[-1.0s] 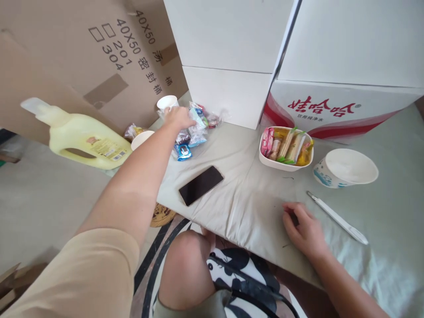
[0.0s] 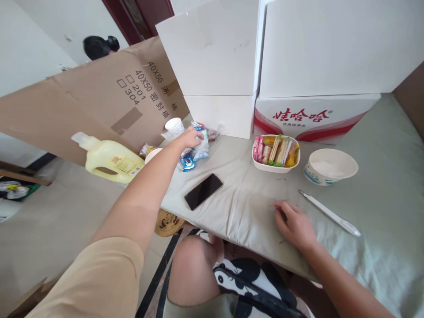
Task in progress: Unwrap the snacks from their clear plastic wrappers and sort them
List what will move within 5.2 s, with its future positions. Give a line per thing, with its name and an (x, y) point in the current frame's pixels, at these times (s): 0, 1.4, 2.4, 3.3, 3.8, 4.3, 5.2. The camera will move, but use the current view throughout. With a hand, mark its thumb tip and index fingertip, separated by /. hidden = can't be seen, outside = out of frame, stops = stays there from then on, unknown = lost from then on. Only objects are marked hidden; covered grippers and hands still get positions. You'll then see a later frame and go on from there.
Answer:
green snack packet: hidden (279, 196) (269, 178) (278, 204) (282, 206) (285, 206) (285, 206)
clear plastic wrapper: hidden (281, 197) (271, 179) (279, 203) (277, 205) (284, 209) (278, 232)
white utility knife: (331, 213) (331, 213) (286, 197) (336, 207) stops
right hand: (277, 210)/(272, 208) (295, 201)/(298, 188) (296, 210)/(292, 218) (296, 220)/(286, 198) (319, 215)/(312, 213) (307, 214)/(300, 196) (309, 224)/(306, 218)

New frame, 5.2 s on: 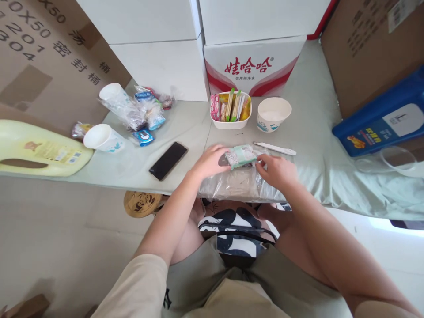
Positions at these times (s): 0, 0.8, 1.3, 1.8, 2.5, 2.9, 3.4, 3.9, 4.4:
green snack packet: (240, 156) (249, 154) (241, 101) (222, 91) (222, 100) (226, 95) stops
clear plastic wrapper: (235, 177) (228, 174) (234, 167) (232, 169) (226, 172) (220, 169) (220, 166) (234, 158) (237, 152)
left hand: (228, 167)/(230, 153) (222, 157)/(225, 153) (213, 152)/(218, 152) (212, 152)/(217, 151) (211, 150)/(216, 148) (208, 153)/(212, 138) (204, 151)/(206, 147) (214, 173)/(224, 175) (204, 161)/(205, 162)
right hand: (257, 164)/(256, 161) (245, 161)/(242, 148) (233, 96)/(238, 100) (212, 97)/(220, 86) (218, 83)/(225, 70) (238, 186)/(232, 175) (243, 185)/(238, 175) (254, 177)/(254, 156) (265, 164)/(261, 164)

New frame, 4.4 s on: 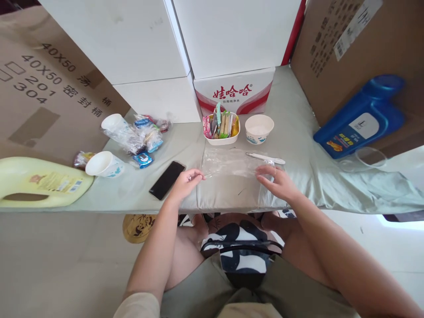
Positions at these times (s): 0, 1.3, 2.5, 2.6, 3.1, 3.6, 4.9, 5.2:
clear plastic wrapper: (232, 165) (233, 172) (243, 183) (246, 179) (241, 177) (245, 183) (248, 162) (250, 169)
left hand: (202, 177)/(204, 178) (206, 165)/(206, 165) (219, 160)/(216, 151) (222, 159)/(226, 159) (233, 170)/(233, 165) (231, 165)/(228, 174) (224, 163)/(219, 157) (251, 178)/(245, 165)
right hand: (259, 174)/(256, 175) (264, 166)/(263, 160) (246, 179)/(248, 182) (247, 172)/(249, 175) (251, 171)/(245, 163) (259, 168)/(258, 168) (258, 165)/(263, 156) (249, 175)/(249, 174)

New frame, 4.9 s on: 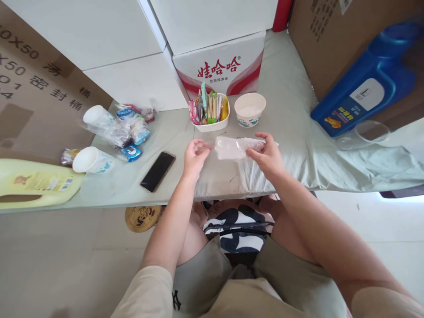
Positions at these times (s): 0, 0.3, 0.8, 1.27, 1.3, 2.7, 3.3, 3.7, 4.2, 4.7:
green snack packet: (203, 98) (203, 98) (203, 98) (203, 98) (203, 98) (203, 98) (305, 67) (289, 75) (292, 66) (274, 41)
clear plastic wrapper: (235, 148) (235, 156) (247, 95) (248, 111) (249, 110) stops
white tub of snacks: (210, 112) (210, 112) (210, 112) (210, 112) (210, 112) (204, 110) (308, 88) (292, 91) (290, 83) (277, 62)
left hand: (211, 151)/(205, 145) (237, 164)/(233, 151) (242, 106)/(245, 100) (250, 100)/(254, 94) (249, 99)/(254, 93) (195, 127)/(198, 121) (286, 108)/(289, 102) (282, 104)/(279, 101) (274, 137)/(275, 141) (246, 151)/(250, 155)
right hand: (246, 151)/(252, 141) (234, 162)/(235, 160) (249, 143)/(245, 144) (250, 135)/(245, 136) (250, 135)/(245, 136) (246, 148)/(244, 148) (298, 137)/(297, 131) (293, 138)/(289, 134) (275, 113)/(272, 110) (268, 102)/(266, 97)

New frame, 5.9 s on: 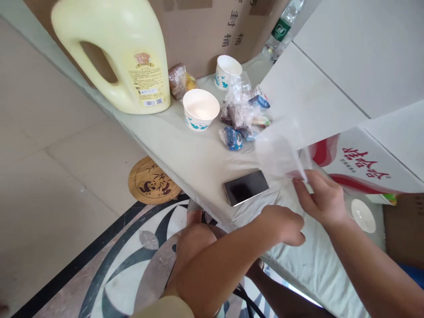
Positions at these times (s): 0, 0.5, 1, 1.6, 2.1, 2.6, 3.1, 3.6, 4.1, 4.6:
white utility knife: (334, 239) (334, 239) (334, 239) (334, 239) (334, 239) (336, 237) (327, 226) (326, 223) (336, 230) (336, 230)
clear plastic bowl: (282, 152) (322, 169) (326, 165) stops
light blue snack packet: (252, 132) (252, 132) (248, 132) (360, 232) (330, 226) (326, 200) (329, 209) (335, 212) (323, 207) (327, 224)
clear plastic wrapper: (252, 132) (252, 132) (248, 132) (360, 232) (331, 226) (328, 202) (331, 212) (338, 214) (326, 208) (327, 221)
left hand: (301, 241)/(301, 238) (307, 249)/(305, 245) (306, 235)/(316, 224) (348, 242)/(336, 222) (341, 230)/(329, 211) (336, 210)/(319, 185) (334, 228)/(328, 202) (343, 223)/(326, 198) (319, 216)/(323, 200) (325, 216)/(324, 211)
right hand: (292, 181)/(282, 177) (297, 169)/(294, 156) (251, 138)/(246, 127) (357, 241)/(369, 233) (343, 233)/(347, 220) (347, 236)/(343, 229) (354, 242)/(334, 239) (342, 235)/(335, 227) (335, 237)/(337, 220) (330, 235)/(332, 220)

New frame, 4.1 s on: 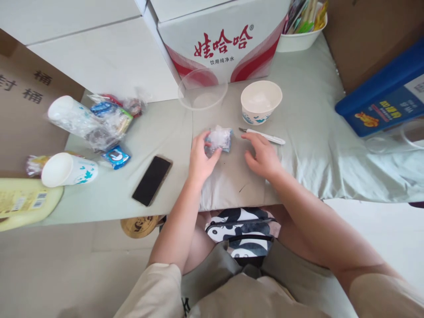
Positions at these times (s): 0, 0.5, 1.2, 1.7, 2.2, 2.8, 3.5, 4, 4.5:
light blue snack packet: (219, 140) (225, 154) (224, 152) (227, 156) (226, 166) (233, 167) (199, 107) stops
clear plastic wrapper: (219, 139) (219, 154) (229, 151) (223, 159) (223, 187) (218, 186) (226, 178) (222, 188) (238, 167)
left hand: (221, 151)/(212, 135) (209, 154)/(206, 150) (205, 153)/(205, 149) (204, 173)/(203, 175) (214, 172)/(211, 156) (220, 181)/(214, 157) (221, 182)/(216, 159) (225, 181)/(222, 162) (240, 206)/(240, 185)
right hand: (247, 154)/(238, 138) (235, 159)/(232, 143) (251, 152)/(246, 138) (254, 171)/(246, 169) (244, 167)/(238, 148) (238, 174)/(230, 159) (199, 102)/(204, 107) (227, 174)/(221, 168) (250, 176)/(240, 162)

